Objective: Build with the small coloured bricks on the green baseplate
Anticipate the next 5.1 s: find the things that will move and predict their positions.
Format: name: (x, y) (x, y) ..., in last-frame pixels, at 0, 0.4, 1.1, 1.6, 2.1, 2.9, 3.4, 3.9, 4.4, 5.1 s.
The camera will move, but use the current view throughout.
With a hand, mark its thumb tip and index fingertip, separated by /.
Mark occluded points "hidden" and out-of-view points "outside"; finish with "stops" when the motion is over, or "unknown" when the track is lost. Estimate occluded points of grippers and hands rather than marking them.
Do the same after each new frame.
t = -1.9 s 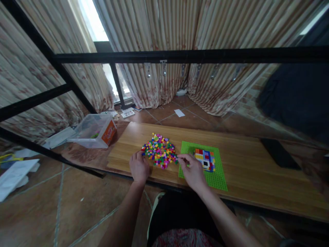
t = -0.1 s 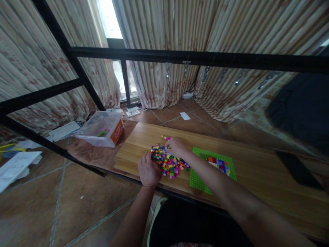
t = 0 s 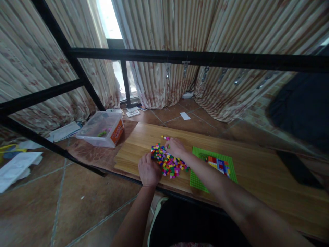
tiny pale pink brick: hidden hidden (173, 167) (214, 189) (231, 179) (225, 173) (224, 173) hidden hidden hidden
right hand: (167, 149)/(166, 149) (167, 151)/(167, 149) (174, 168)/(173, 170) (215, 193)/(211, 191) (232, 181)/(226, 179) (223, 175)/(222, 175) (221, 176)/(224, 175) (221, 179)/(219, 180) (221, 182)/(233, 171) (226, 185)/(234, 173)

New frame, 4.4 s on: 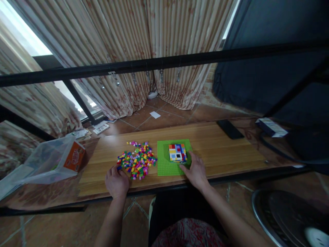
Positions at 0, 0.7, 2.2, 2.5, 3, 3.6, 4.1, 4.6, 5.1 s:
magenta brick: hidden hidden (148, 170) (151, 166) (161, 178) (187, 185) (197, 176) (194, 157) (186, 152)
left hand: (119, 170)/(120, 165) (119, 171)/(120, 166) (121, 171)/(121, 167) (119, 174)/(116, 169) (164, 182)/(167, 179) (189, 189)/(190, 191) (189, 185)/(190, 192) (184, 189)/(184, 197) (173, 161)/(174, 159)
right hand: (182, 164)/(188, 151) (185, 165)/(188, 153) (150, 172)/(149, 171) (154, 170)/(152, 168) (167, 186)/(164, 184) (191, 188)/(188, 189) (200, 177)/(196, 175) (196, 159)/(195, 157) (187, 151)/(186, 152)

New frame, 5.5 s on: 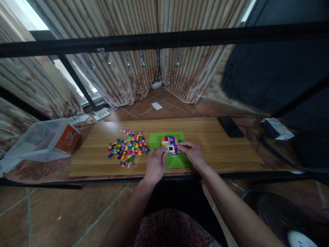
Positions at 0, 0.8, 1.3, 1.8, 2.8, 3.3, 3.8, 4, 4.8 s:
small pinkish-red brick: hidden hidden (159, 162) (152, 165) (139, 171) (139, 153) (121, 162) hidden hidden
left hand: (166, 154)/(168, 152) (166, 155)/(168, 153) (158, 153)/(160, 156) (161, 167)/(162, 163) (138, 170)/(138, 169) (139, 155)/(141, 154) (123, 163)/(124, 160) (113, 167)/(111, 162) (108, 161)/(110, 159)
right hand: (177, 145)/(178, 146) (175, 144)/(179, 147) (183, 147)/(183, 150) (160, 166)/(160, 163) (138, 166)/(139, 170) (143, 155)/(139, 156) (144, 158)/(141, 159) (133, 167)/(128, 169) (131, 169)/(128, 169)

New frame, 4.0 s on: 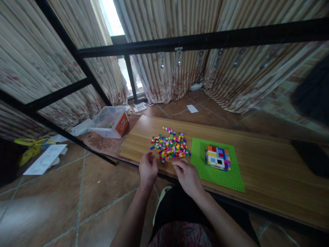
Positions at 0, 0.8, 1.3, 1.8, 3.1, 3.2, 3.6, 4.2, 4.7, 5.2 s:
long dark blue brick: (153, 148) (151, 149) (188, 176) (234, 171) hidden hidden hidden hidden hidden hidden
left hand: (155, 159)/(154, 153) (151, 151)/(152, 150) (189, 181)/(188, 178) (200, 178)/(203, 172) (218, 174)/(224, 164) (218, 174)/(224, 164) (203, 180)/(207, 166) (148, 147)/(148, 140) (149, 144)/(150, 141) (151, 143)/(150, 139)
right hand: (175, 165)/(170, 165) (172, 166)/(168, 165) (189, 177)/(185, 176) (237, 175)/(232, 171) (231, 166)/(225, 164) (231, 166)/(225, 164) (243, 175)/(239, 169) (215, 185)/(209, 182) (187, 169)/(183, 168) (173, 161)/(169, 161)

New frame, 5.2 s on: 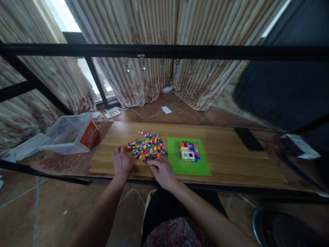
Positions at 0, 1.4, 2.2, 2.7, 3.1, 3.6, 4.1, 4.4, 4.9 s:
small light orange brick: hidden hidden hidden (155, 153) (181, 160) (199, 152) (195, 153) stops
right hand: (151, 166)/(147, 166) (155, 149)/(151, 149) (156, 150)/(152, 150) (155, 153)/(153, 153) (181, 163)/(179, 158) (198, 153)/(196, 152) stops

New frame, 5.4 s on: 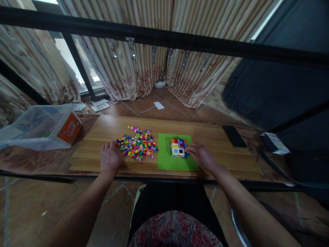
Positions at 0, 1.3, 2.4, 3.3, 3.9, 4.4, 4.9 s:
small yellow brick: hidden hidden hidden hidden (161, 169) (189, 155) (185, 150)
right hand: (186, 152)/(184, 155) (200, 146)/(200, 149) (145, 154)/(141, 155) (134, 144)/(132, 145) (161, 171)/(159, 169) (190, 156)/(187, 156) (187, 151)/(184, 151)

